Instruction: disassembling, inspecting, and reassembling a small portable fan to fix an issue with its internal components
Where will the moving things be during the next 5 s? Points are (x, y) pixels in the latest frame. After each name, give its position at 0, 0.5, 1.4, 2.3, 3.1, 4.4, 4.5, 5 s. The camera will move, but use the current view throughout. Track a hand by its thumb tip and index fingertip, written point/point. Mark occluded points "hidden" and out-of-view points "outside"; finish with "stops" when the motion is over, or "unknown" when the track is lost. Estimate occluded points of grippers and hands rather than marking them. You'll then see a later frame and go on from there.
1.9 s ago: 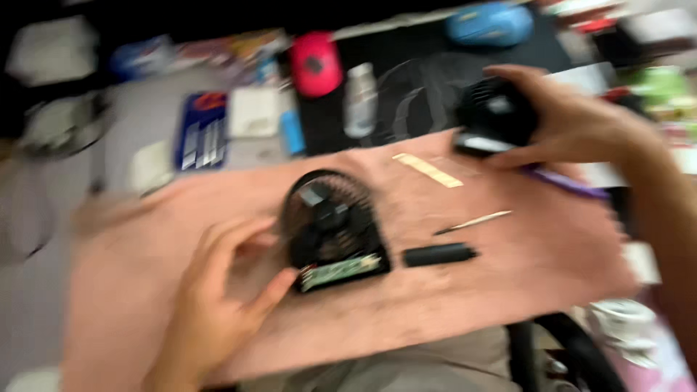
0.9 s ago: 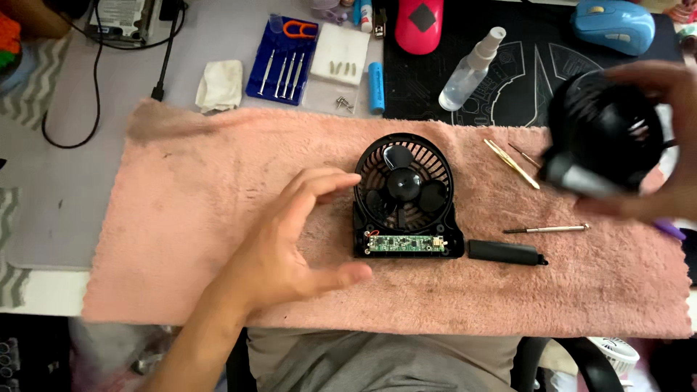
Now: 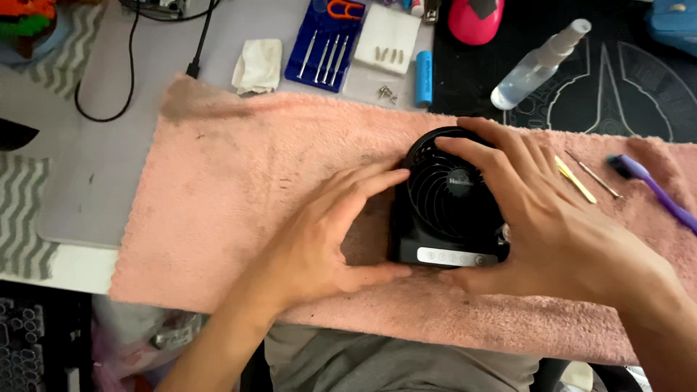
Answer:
black fan front grille cover: (454, 200) (459, 203) (452, 205) (451, 205) (442, 201) (488, 215) (487, 214) (470, 210)
black fan rear housing with blades and circuit board: (396, 218) (396, 218) (396, 218) (396, 218) (391, 231) (471, 217) (469, 216) (457, 213)
left hand: (409, 274)/(404, 172) (403, 273)/(401, 176) (398, 275)/(392, 213) (397, 279)/(391, 242) (392, 267)/(387, 234) (469, 281)/(483, 169) (472, 282)/(486, 156) (470, 280)/(470, 146)
right hand: (444, 280)/(442, 139) (461, 282)/(451, 135) (457, 285)/(444, 142) (453, 288)/(442, 137) (438, 282)/(438, 141) (525, 275)/(513, 257) (525, 276)/(512, 257) (517, 276)/(503, 260)

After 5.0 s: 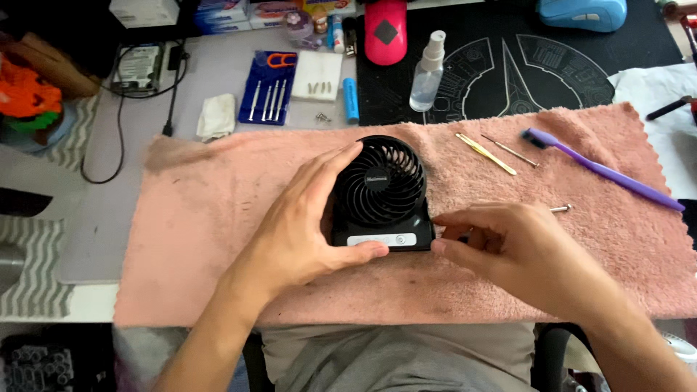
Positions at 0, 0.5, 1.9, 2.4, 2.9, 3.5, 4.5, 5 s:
black fan front grille cover: (381, 195) (379, 194) (391, 169) (403, 213) (404, 224) (429, 219) (446, 200) (449, 205)
black fan rear housing with blades and circuit board: (381, 201) (379, 203) (388, 180) (395, 215) (395, 223) (406, 220) (436, 192) (437, 197)
left hand: (384, 251)/(359, 142) (354, 242)/(330, 202) (340, 208)/(348, 188) (338, 203)/(350, 210) (295, 191)/(381, 163) (338, 217)/(394, 200) (370, 229)/(384, 186) (360, 226)/(376, 164)
right hand: (437, 245)/(431, 235) (426, 232)/(422, 238) (417, 243)/(432, 146) (430, 214)/(416, 183) (426, 218)/(414, 198) (454, 214)/(438, 189) (462, 210)/(461, 190) (463, 217)/(467, 193)

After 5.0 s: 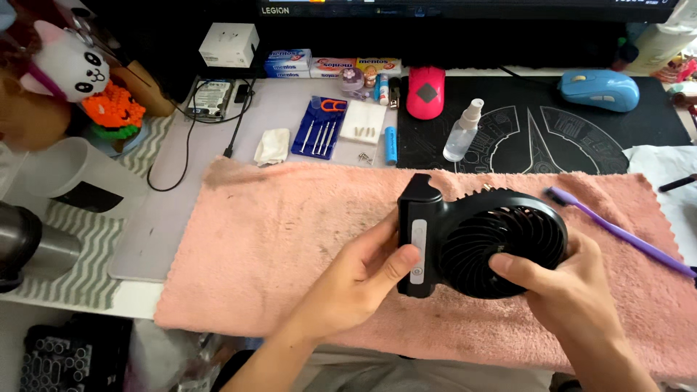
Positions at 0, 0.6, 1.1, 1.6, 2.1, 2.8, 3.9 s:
black fan front grille cover: (486, 244) (478, 245) (475, 249) (470, 254) (472, 280) (454, 269) hidden
black fan rear housing with blades and circuit board: (477, 235) (471, 240) (464, 243) (449, 251) (449, 278) (433, 271) (445, 253)
left hand: (415, 249)/(426, 201) (400, 241)/(412, 202) (393, 238)/(408, 251) (421, 250)/(444, 248) (355, 245)/(410, 205) (384, 230)/(390, 228) (401, 235)/(417, 237)
right hand: (494, 258)/(498, 237) (493, 256)/(492, 230) (493, 258)/(486, 232) (490, 257)/(476, 226) (491, 285)/(455, 236) (480, 263)/(452, 252) (479, 305)/(457, 291)

